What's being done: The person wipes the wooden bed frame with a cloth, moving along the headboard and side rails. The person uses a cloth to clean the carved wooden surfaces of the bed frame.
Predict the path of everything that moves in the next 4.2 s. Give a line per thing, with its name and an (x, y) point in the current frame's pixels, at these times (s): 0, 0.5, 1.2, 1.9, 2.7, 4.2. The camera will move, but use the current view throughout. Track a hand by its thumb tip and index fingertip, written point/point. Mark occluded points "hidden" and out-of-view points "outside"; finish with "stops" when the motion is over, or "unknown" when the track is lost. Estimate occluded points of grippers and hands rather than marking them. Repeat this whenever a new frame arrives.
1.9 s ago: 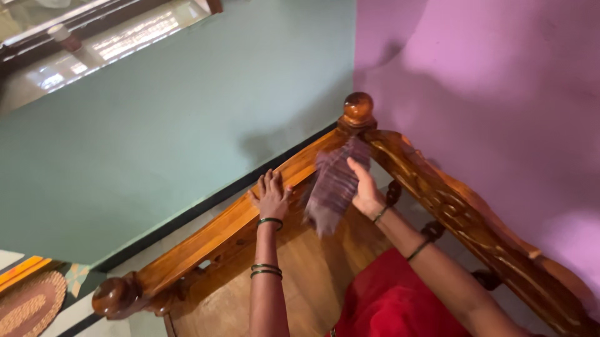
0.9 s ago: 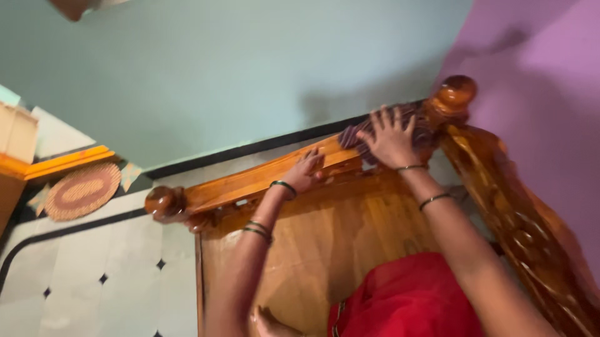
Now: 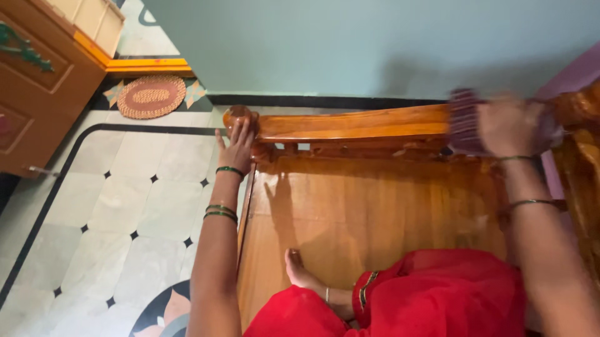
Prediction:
purple striped cloth: (492, 126) (424, 147) (317, 136) (279, 141) (273, 180) (276, 194)
left hand: (251, 153)/(251, 128) (251, 161)/(244, 128) (250, 150)/(252, 120) (248, 185)/(239, 174) (226, 191)/(220, 185) (249, 247)/(242, 214)
right hand: (485, 107)/(494, 116) (375, 137)/(399, 112) (287, 153)/(275, 130) (248, 132)/(264, 114) (270, 179)/(263, 156) (257, 205)/(258, 181)

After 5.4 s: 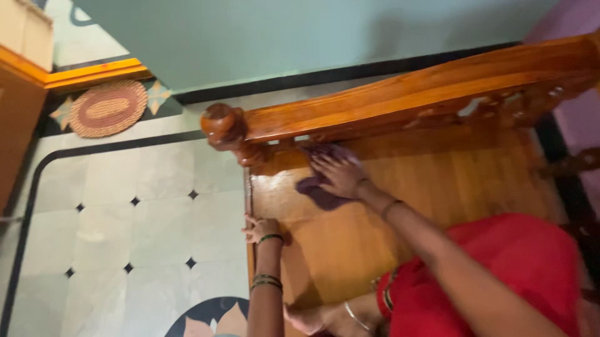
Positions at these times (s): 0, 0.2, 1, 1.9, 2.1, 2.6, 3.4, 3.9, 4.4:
purple striped cloth: (328, 176) (422, 153) (455, 145) (453, 145) (453, 137) (468, 134) (444, 162) (392, 139) (429, 106)
left hand: (283, 238)/(259, 220) (284, 244)/(263, 224) (284, 253)/(265, 227) (269, 239)/(255, 228) (267, 237)/(257, 234) (365, 185)/(346, 152) (352, 193)/(347, 163) (343, 178)/(329, 154) (356, 151)/(340, 97)
right hand: (320, 187)/(312, 159) (413, 149)/(416, 124) (439, 144)/(451, 126) (438, 140)/(445, 120) (437, 128)/(461, 109) (446, 124)/(491, 115) (410, 157)/(427, 138) (405, 122)/(402, 122) (453, 75)/(443, 84)

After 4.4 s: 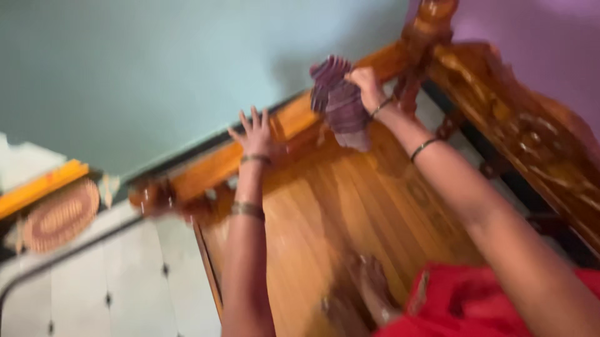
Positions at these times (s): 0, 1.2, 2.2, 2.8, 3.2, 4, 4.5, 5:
purple striped cloth: (339, 101) (486, 63) (473, 69) (499, 87) (477, 71) (505, 84) (509, 86) (504, 103)
left hand: (290, 153)/(264, 111) (357, 82)/(338, 61) (401, 86)/(389, 56) (390, 112)/(387, 61) (392, 115)/(387, 61) (393, 117)/(387, 63) (395, 115)/(389, 62) (391, 108)/(385, 61)
right hand: (349, 72)/(345, 81) (507, 31)/(508, 22) (464, 70)/(500, 67) (484, 80)/(513, 56) (454, 58)/(468, 34) (499, 81)/(514, 66) (511, 81)/(515, 69) (489, 83)/(523, 71)

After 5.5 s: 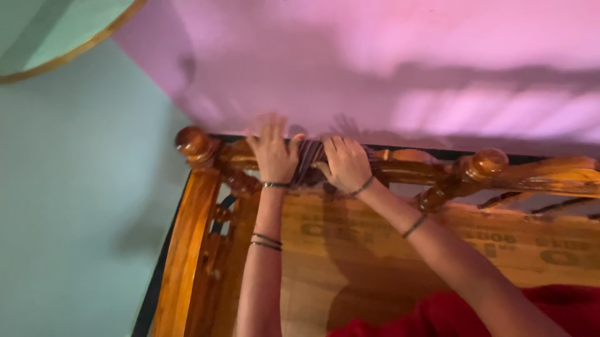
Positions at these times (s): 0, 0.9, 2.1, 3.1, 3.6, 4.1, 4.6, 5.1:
purple striped cloth: (323, 164) (380, 162) (412, 171) (486, 166) (457, 181) (365, 182) (402, 187) (397, 184)
left hand: (297, 136)/(280, 121) (320, 130)/(299, 145) (300, 128)/(282, 129) (400, 132)/(387, 131) (393, 131)/(387, 128) (345, 136)/(332, 131) (346, 136)/(331, 128) (348, 140)/(334, 124)
right hand: (317, 161)/(327, 136) (385, 166)/(384, 144) (397, 184)/(431, 160) (455, 152)/(470, 136) (432, 194)/(445, 175) (367, 188)/(376, 176) (401, 182)/(408, 165) (396, 189)/(401, 173)

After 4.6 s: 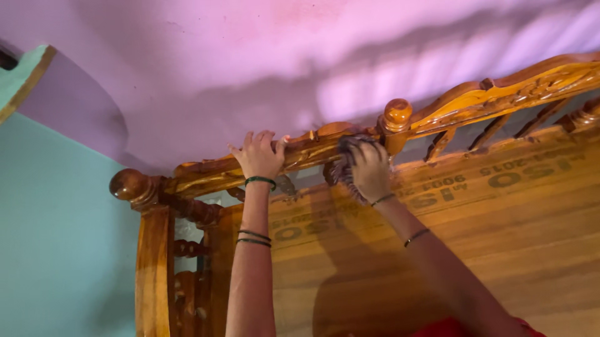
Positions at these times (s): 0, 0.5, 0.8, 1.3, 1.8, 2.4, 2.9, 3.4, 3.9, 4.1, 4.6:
purple striped cloth: (352, 167) (348, 166) (344, 178) (370, 162) (332, 189) (332, 190) (311, 206) (341, 216) (325, 157) (325, 165) (299, 170)
left hand: (284, 138)/(272, 136) (288, 142)/(273, 132) (288, 142)/(273, 132) (290, 141)/(273, 132) (284, 140)/(269, 131) (337, 183)/(315, 159) (309, 197)/(300, 187) (240, 177)/(232, 174) (231, 155)/(232, 151) (234, 157)/(235, 153) (236, 157)/(236, 152)
right hand: (350, 162)/(349, 146) (349, 171)/(348, 155) (329, 183)/(322, 167) (373, 170)/(370, 156) (357, 176)/(351, 173) (347, 171)/(334, 167) (341, 205)/(334, 198) (356, 192)/(342, 174) (309, 174)/(309, 162) (314, 183)/(308, 172) (291, 171)/(287, 162)

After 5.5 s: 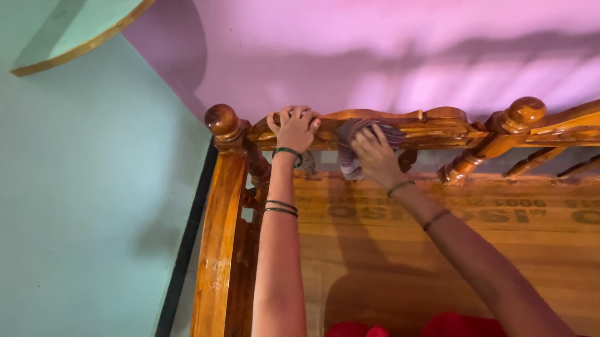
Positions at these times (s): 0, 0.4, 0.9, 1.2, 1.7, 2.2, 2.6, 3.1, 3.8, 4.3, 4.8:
purple striped cloth: (364, 143) (372, 153) (401, 135) (428, 153) (345, 166) (329, 162) (335, 167) (376, 175) (365, 151) (373, 142) (365, 154)
left hand: (317, 121)/(316, 119) (314, 121)/(313, 119) (313, 120)/(305, 117) (306, 126)/(305, 108) (276, 110)/(286, 102) (252, 143)/(255, 121) (259, 136)/(240, 113) (265, 140)/(243, 110) (266, 140)/(243, 109) (268, 141)/(240, 109) (268, 141)/(239, 107)
right hand: (361, 151)/(352, 137) (376, 154)/(369, 142) (404, 136)/(400, 129) (425, 152)/(445, 148) (331, 170)/(328, 163) (343, 162)/(335, 151) (342, 164)/(338, 152) (395, 160)/(392, 152) (368, 147)/(366, 131) (369, 151)/(367, 139) (362, 152)/(366, 141)

